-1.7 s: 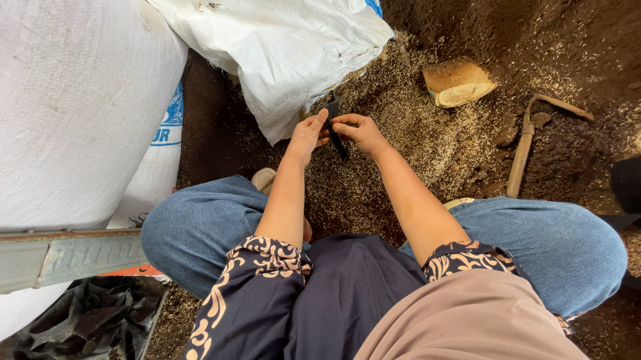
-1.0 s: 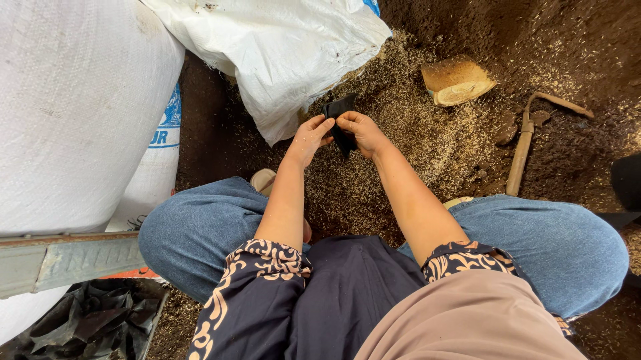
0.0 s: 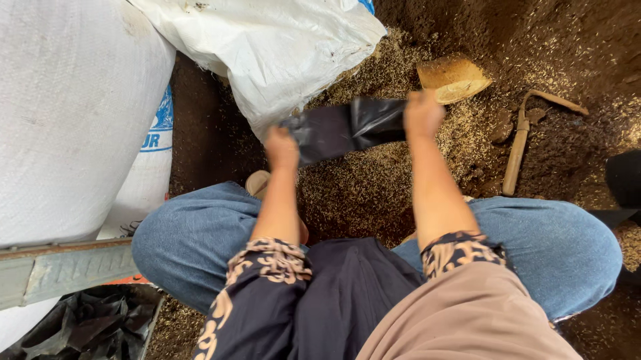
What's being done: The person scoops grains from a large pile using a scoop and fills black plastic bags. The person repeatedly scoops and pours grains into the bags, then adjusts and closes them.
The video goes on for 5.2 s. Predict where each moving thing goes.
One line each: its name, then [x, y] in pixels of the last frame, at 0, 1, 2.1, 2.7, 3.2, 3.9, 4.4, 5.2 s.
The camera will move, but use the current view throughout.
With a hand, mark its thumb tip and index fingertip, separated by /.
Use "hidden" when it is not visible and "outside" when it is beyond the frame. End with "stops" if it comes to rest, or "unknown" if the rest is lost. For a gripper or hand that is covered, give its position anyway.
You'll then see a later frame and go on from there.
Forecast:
black plastic bag: [381, 121] [394, 117] [384, 111] [388, 118] [384, 110] [392, 103] [384, 109] [365, 128]
black plastic bag: [319, 135] [269, 148] stops
left hand: [285, 131]/[283, 129] [361, 104]/[362, 107] [388, 97]/[390, 98] [363, 98]/[369, 99] [401, 109]/[386, 101] [374, 114]/[360, 106] [361, 112]/[355, 104] [331, 123]/[329, 113]
right hand: [414, 95]/[416, 98] [445, 100]/[449, 101] [401, 96]/[394, 97] [413, 109]/[414, 105] [412, 119]/[411, 106] [403, 117]/[408, 113] [386, 126]/[393, 116] [396, 116]/[392, 102]

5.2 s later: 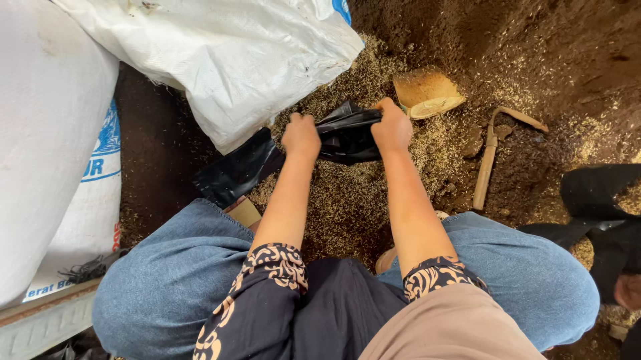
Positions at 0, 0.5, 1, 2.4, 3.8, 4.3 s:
black plastic bag: [348, 135] [342, 130] [345, 132] [341, 111] stops
left hand: [311, 132]/[309, 121] [318, 131]/[313, 129] [313, 129]/[304, 121] [333, 137]/[325, 138] [330, 237]/[330, 248] [309, 158]/[295, 150]
right hand: [382, 128]/[378, 112] [364, 136]/[374, 132] [370, 133]/[379, 129] [395, 142]/[398, 151] [351, 248]/[351, 255] [417, 153]/[420, 152]

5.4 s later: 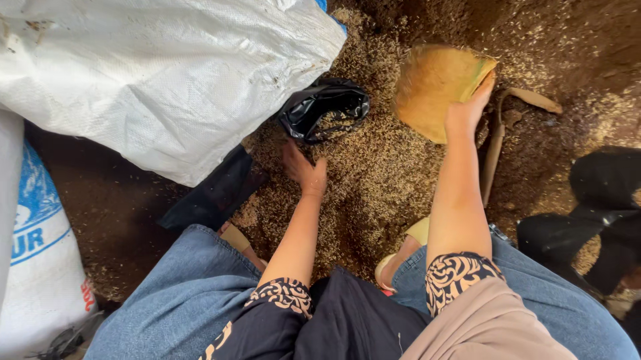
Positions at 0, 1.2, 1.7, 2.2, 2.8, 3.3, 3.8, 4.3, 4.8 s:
black plastic bag: [324, 111] [324, 111] [342, 103] [362, 131] [336, 143] [339, 154] [330, 158] [330, 158] [318, 148]
yellow plastic scoop: [439, 92] [435, 141] [455, 124] [403, 125] [374, 102] [449, 141] [427, 167] [417, 136] [409, 133]
left hand: [318, 153]/[285, 138] [389, 155]/[376, 139] [334, 122]/[301, 118] [348, 158]/[342, 125] [334, 149]/[317, 136] [315, 156]/[320, 156] [368, 185]/[347, 184] [389, 165]/[370, 139] [294, 163]/[268, 160]
right hand: [462, 107]/[500, 68] [436, 147]/[453, 135] [468, 133]/[460, 132] [412, 127]/[424, 129] [364, 128]/[387, 84] [457, 156]/[502, 123] [434, 177]/[467, 170] [408, 144]/[420, 151] [410, 148]/[412, 147]

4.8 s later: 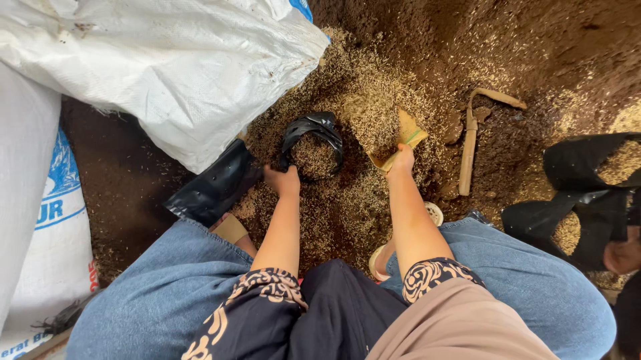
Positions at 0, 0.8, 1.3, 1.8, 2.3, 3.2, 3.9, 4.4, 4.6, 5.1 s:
black plastic bag: [311, 148] [335, 144] [335, 154] [329, 157] [338, 134] [313, 94] [324, 92] [342, 132] [351, 129] [367, 145]
yellow plastic scoop: [397, 136] [384, 124] [365, 106] [437, 101] stops
left hand: [290, 164]/[265, 164] [330, 151]/[326, 148] [312, 156]/[315, 158] [309, 158]/[305, 155] [304, 134]/[298, 130] [281, 91]/[287, 84] [294, 86]/[299, 79] [312, 127]/[310, 122] [314, 117]/[314, 118] [345, 126]/[341, 124]
right hand: [398, 147]/[400, 148] [399, 124]/[401, 118] [356, 135]/[388, 99] [364, 146]/[367, 142] [384, 113]/[386, 112] [331, 133]/[359, 126] [306, 159]/[312, 150] [371, 131]/[372, 125] [382, 120]/[381, 113] [397, 117]/[396, 109]

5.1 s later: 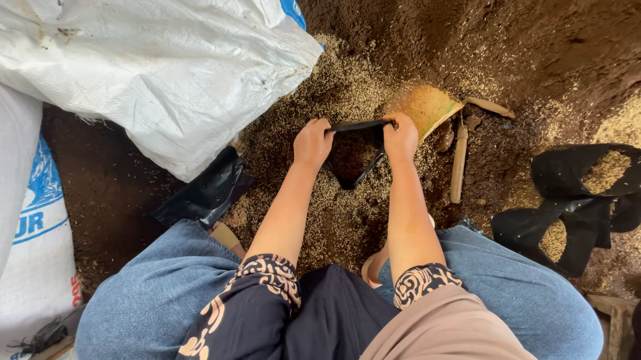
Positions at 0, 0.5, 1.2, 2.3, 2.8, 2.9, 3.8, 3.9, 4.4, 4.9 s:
black plastic bag: [356, 150] [353, 137] [361, 140] [363, 141] [362, 144] [364, 145] [349, 139] [346, 138] [353, 143] [359, 153]
left hand: [334, 130]/[331, 129] [330, 151]/[325, 159] [355, 157]/[352, 158] [336, 140]/[318, 128] [340, 132]/[335, 132] [339, 134]/[335, 132] [329, 142]/[310, 139] [330, 131]/[305, 115] [331, 134]/[315, 110] [348, 155]/[349, 157]
right hand: [387, 122]/[386, 114] [379, 141]/[384, 147] [345, 151]/[340, 144] [350, 149]/[348, 134] [339, 168]/[332, 148] [339, 167]/[333, 154] [362, 119]/[380, 93] [363, 136]/[386, 108] [371, 128]/[366, 126] [347, 172]/[347, 165]

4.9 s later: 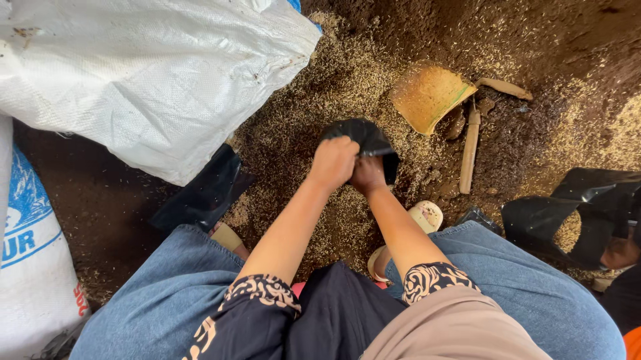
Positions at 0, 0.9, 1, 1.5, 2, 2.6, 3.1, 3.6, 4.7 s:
yellow plastic scoop: [431, 98] [431, 98] [431, 98] [431, 98] [431, 98] [431, 98] [431, 98] [434, 103] [399, 92]
left hand: [352, 154]/[352, 156] [361, 121]/[352, 127] [362, 121]/[352, 129] [363, 156]/[351, 116] [342, 120]/[341, 120] [350, 170]/[336, 187] [335, 157]/[310, 139] [296, 118]/[283, 124] [370, 67]/[369, 68]
right hand: [351, 166]/[351, 158] [356, 161]/[362, 145] [356, 161]/[361, 142] [362, 152]/[366, 140] [342, 140]/[341, 124] [360, 142]/[380, 110] [368, 137]/[391, 118] [445, 101]/[470, 109] [411, 89]/[420, 79]

